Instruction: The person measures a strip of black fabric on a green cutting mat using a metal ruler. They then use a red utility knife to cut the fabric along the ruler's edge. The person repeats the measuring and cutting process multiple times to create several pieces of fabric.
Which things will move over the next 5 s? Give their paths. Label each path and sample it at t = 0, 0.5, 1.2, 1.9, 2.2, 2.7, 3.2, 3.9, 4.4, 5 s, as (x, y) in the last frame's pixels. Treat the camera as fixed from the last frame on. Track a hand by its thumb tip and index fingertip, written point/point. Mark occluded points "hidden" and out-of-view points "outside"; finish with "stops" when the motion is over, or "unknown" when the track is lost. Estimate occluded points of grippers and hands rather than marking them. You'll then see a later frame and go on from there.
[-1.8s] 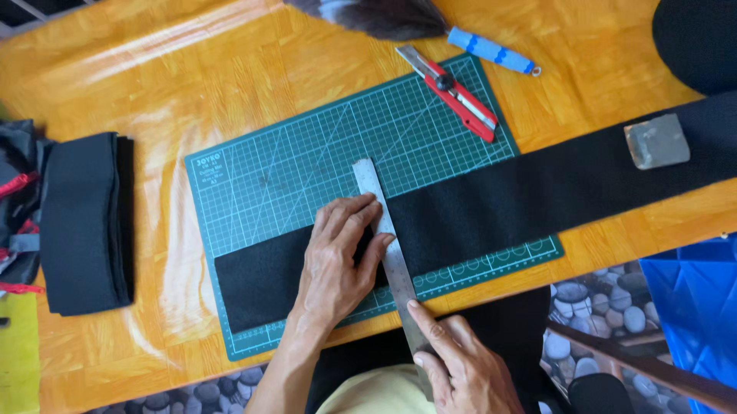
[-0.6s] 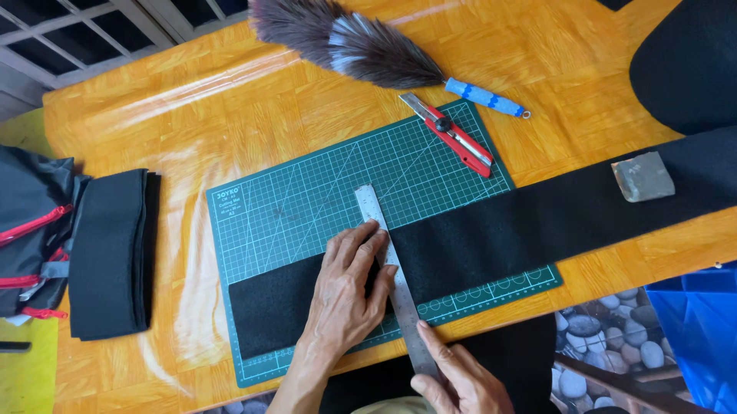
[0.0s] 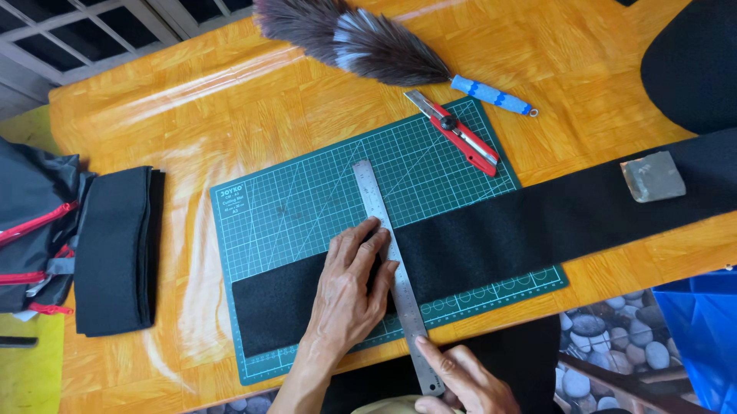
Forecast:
metal ruler: (396, 271) (391, 261) stops
right hand: (422, 402)/(418, 341) (411, 384)/(417, 334) (411, 382)/(414, 331) (411, 383)/(414, 330) (410, 383)/(413, 330) (412, 382)/(414, 331) (405, 386)/(417, 330) stops

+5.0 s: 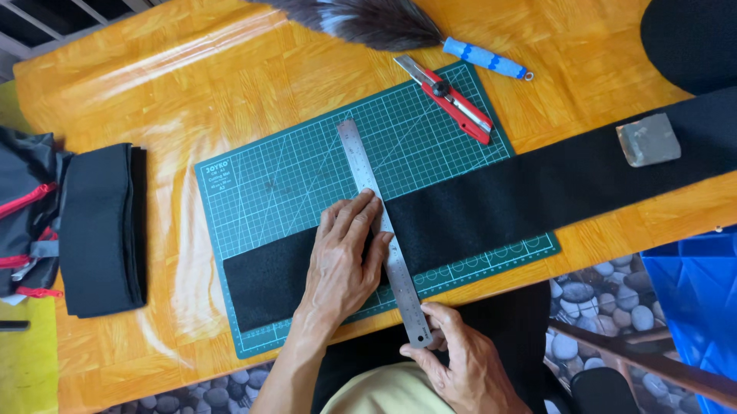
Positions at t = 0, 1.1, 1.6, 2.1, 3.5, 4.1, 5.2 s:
right hand: (403, 355)/(423, 308) (404, 355)/(420, 310) (404, 354)/(420, 310) (406, 354)/(420, 310) (431, 335)/(435, 311) (413, 334)/(414, 291) (427, 347)/(413, 304)

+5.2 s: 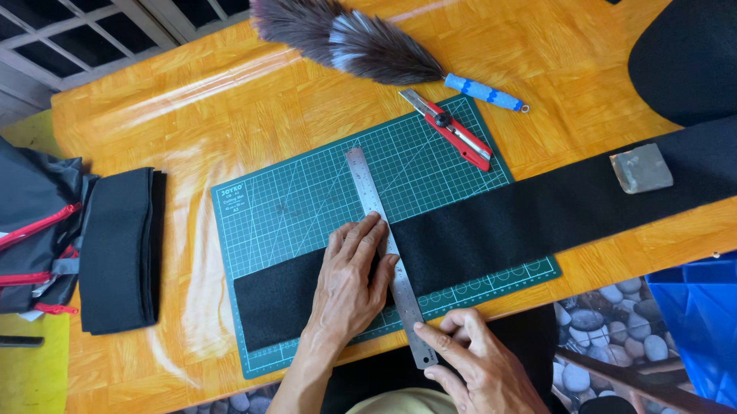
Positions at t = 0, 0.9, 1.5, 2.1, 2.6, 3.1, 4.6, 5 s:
left hand: (394, 256)/(385, 222) (396, 255)/(386, 222) (396, 256)/(387, 222) (395, 255)/(387, 223) (395, 257)/(385, 223) (395, 256)/(385, 223) (391, 259)/(383, 234) (383, 266)/(386, 242)
right hand: (430, 370)/(416, 325) (428, 370)/(416, 326) (430, 371)/(416, 327) (428, 370)/(416, 326) (424, 376)/(419, 329) (425, 372)/(421, 333) (407, 309)/(400, 280) (408, 308)/(401, 280)

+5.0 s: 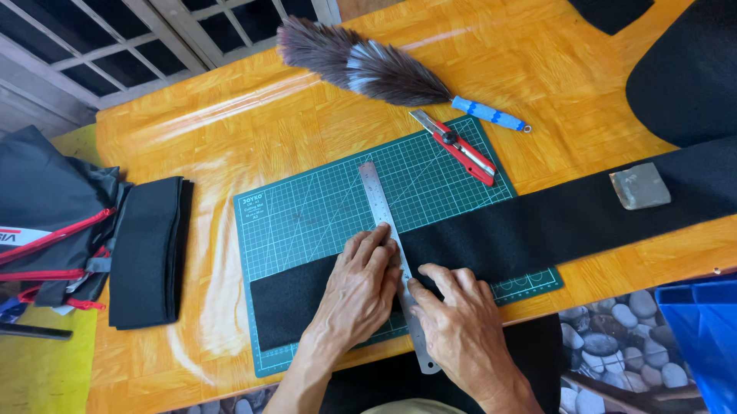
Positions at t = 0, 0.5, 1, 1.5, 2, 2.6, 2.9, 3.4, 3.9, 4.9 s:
left hand: (392, 267)/(395, 244) (401, 286)/(392, 261) (403, 299)/(394, 256) (407, 304)/(396, 254) (408, 303)/(395, 259) (407, 304)/(394, 271) (407, 304)/(393, 269) (408, 304)/(396, 270) (407, 304)/(395, 270) (412, 307)/(394, 264)
right hand: (414, 309)/(409, 282) (413, 310)/(405, 286) (406, 308)/(408, 289) (414, 306)/(407, 284) (410, 398)/(422, 316) (410, 378)/(439, 343) (410, 377)/(438, 341) (413, 376)/(439, 345) (411, 385)/(432, 344) (437, 147)/(452, 124)

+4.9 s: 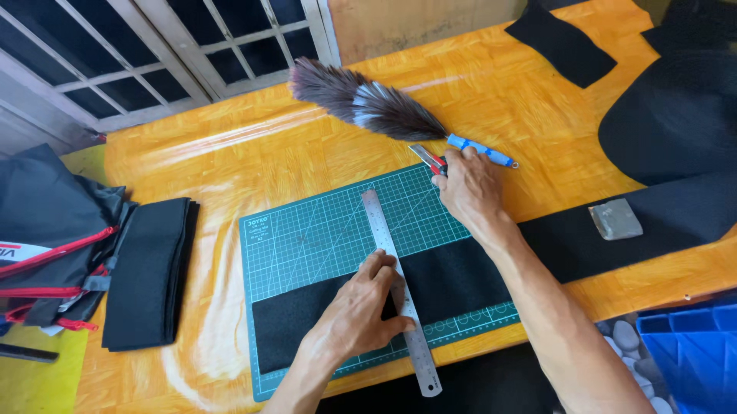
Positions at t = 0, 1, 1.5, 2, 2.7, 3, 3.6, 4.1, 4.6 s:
red utility knife: (443, 171) (658, 262) (645, 248) (638, 250) (628, 253) (628, 259) (634, 258) (641, 253) (633, 256)
right hand: (434, 179)/(448, 159) (650, 256)/(642, 225) (637, 248)/(634, 218) unknown

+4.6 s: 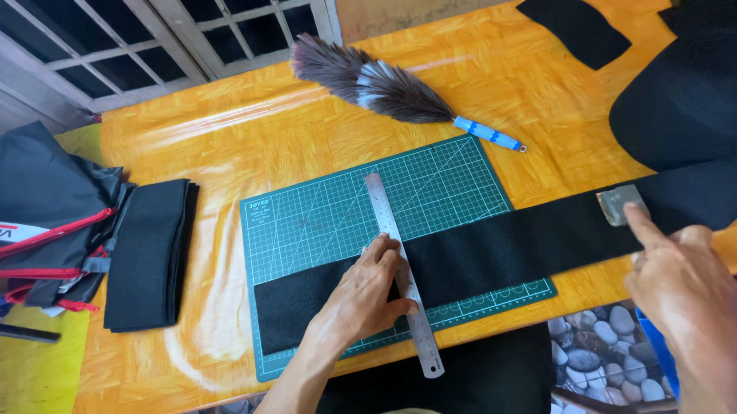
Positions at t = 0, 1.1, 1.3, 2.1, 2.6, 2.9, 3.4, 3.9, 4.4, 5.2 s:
red utility knife: (643, 241) (521, 307) (467, 307) (461, 293) (443, 286) (427, 283) (446, 274) (479, 298) (426, 282) (413, 289)
left hand: (417, 312)/(399, 269) (416, 311)/(402, 271) (416, 310)/(402, 273) (420, 317)/(402, 259) stops
right hand: (640, 264)/(632, 208) (514, 311)/(515, 242) (463, 308)/(464, 249) (456, 304)/(455, 258) (440, 305)/(437, 254) (426, 298)/(423, 250) (433, 300)/(447, 241) (463, 319)/(481, 262) (426, 298)/(423, 249) (413, 296)/(410, 248)

